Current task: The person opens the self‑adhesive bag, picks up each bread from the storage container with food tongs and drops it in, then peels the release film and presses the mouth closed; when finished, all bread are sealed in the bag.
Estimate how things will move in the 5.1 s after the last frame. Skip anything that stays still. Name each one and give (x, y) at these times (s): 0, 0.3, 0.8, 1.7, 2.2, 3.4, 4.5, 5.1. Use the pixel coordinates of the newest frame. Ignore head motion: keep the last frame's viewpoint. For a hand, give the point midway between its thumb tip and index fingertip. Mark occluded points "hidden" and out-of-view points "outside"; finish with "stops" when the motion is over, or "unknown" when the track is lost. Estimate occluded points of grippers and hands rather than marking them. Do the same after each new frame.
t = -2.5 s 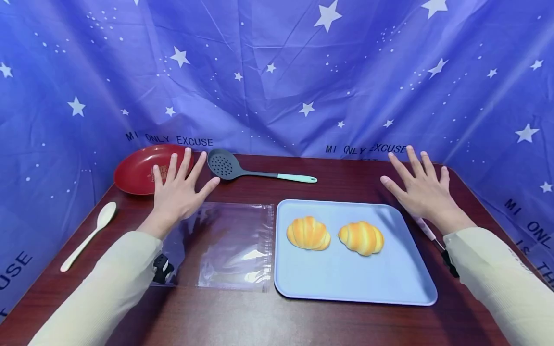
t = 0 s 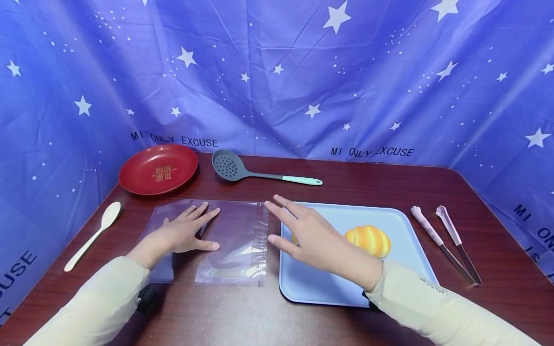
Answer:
right hand: (270, 221) (263, 229) (257, 240) stops

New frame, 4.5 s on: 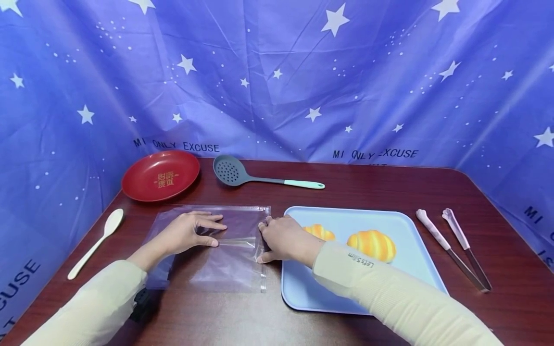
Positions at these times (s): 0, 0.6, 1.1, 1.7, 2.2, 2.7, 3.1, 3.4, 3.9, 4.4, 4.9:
clear self-adhesive plastic bag: (212, 248) (212, 246) (212, 243) (210, 237) (208, 232) (208, 230) (206, 229) (206, 232) (208, 235) stops
left hand: (225, 237) (222, 235) (218, 235) (215, 220) (213, 209) (216, 206) (219, 204) (217, 209) (213, 214) stops
right hand: (263, 245) (263, 245) (263, 245) (263, 245) (263, 244) (263, 245) (263, 244) (263, 245) (263, 245) (262, 240) (278, 236)

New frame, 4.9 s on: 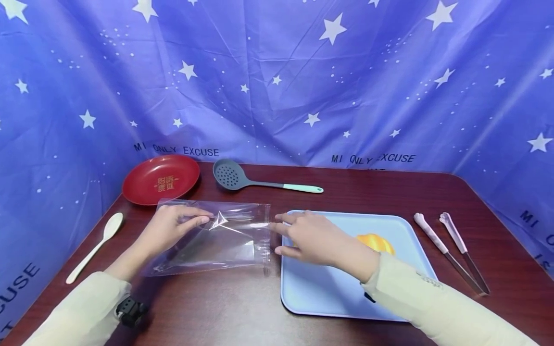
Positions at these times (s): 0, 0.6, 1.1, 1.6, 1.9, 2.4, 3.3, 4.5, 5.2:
pink-tipped metal food tongs: (454, 252) (454, 252) (454, 252) (454, 252) (454, 252) (467, 252) (469, 247) (454, 220) (435, 236)
right hand: (277, 239) (343, 218) (412, 221) (454, 229) (461, 233) (460, 236) (463, 236) (431, 221) (416, 246)

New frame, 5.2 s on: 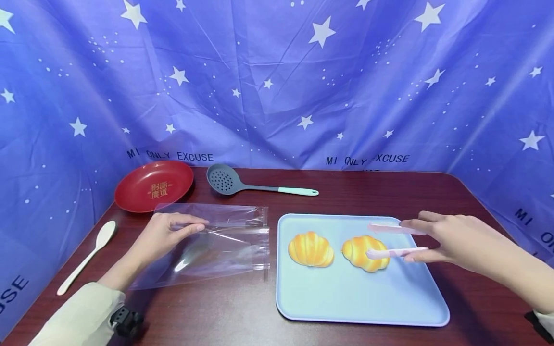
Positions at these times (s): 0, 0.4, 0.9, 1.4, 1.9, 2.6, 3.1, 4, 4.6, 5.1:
pink-tipped metal food tongs: (415, 240) (415, 243) (415, 246) (415, 244) (414, 247) (415, 241) (383, 222) (309, 221) (274, 225) (251, 228)
golden croissant bread: (366, 254) (366, 254) (366, 254) (366, 254) (365, 254) (363, 241) (330, 227) (262, 230) (229, 235) (207, 238)
right hand: (410, 247) (406, 251) (413, 250) (411, 250) (411, 252) (414, 244) (378, 224) (302, 224) (268, 228) (246, 230)

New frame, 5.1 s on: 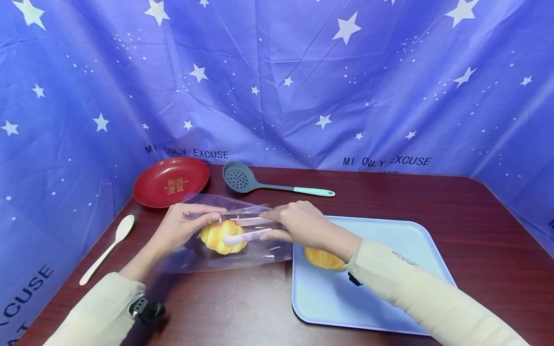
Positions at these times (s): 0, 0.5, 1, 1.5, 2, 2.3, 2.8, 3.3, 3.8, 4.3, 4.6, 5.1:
pink-tipped metal food tongs: (268, 228) (256, 227) (243, 229) (239, 234) (246, 233) (262, 229) (305, 223) (349, 221) (378, 230) (383, 251) (383, 254) (383, 256)
golden croissant bread: (223, 236) (212, 237) (202, 243) (199, 249) (198, 255) stops
golden croissant bread: (325, 257) (325, 257) (325, 257) (325, 257) (325, 257) (325, 257) (325, 257) (325, 257) (325, 257) (325, 257) (325, 257) (339, 255)
right hand: (262, 230) (251, 231) (242, 239) (239, 241) (242, 238) (258, 231) (304, 224) (346, 220) (374, 231) (379, 252) (377, 256) (375, 258)

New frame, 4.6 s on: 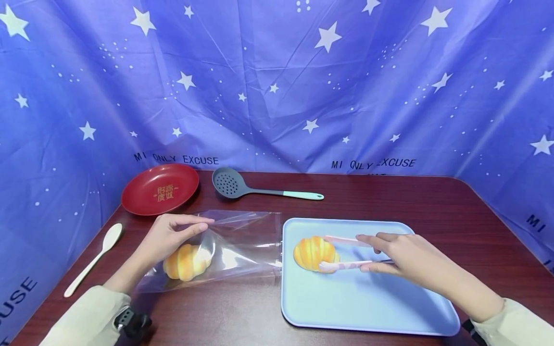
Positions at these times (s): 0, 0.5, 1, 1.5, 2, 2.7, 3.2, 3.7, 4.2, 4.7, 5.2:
clear self-adhesive plastic bag: (212, 249) (213, 249) (212, 249) (212, 249) (211, 248) (209, 245) (210, 243) stops
pink-tipped metal food tongs: (368, 254) (368, 256) (365, 242) (336, 234) (311, 230) (293, 229) (292, 229) (272, 228) (256, 225) (251, 223) (249, 225)
golden croissant bread: (316, 255) (316, 254) (308, 235) (277, 233) (254, 231) (237, 230) (237, 229) (218, 227) (207, 221) (202, 220) (200, 220)
left hand: (212, 226) (213, 225) (212, 224) (212, 223) (212, 222) (208, 221) (210, 222) (211, 220) (207, 215) (204, 209) (208, 212)
right hand: (363, 256) (361, 258) (358, 243) (329, 235) (305, 231) (289, 230) (287, 230) (269, 228) (255, 224) (250, 223) (250, 224)

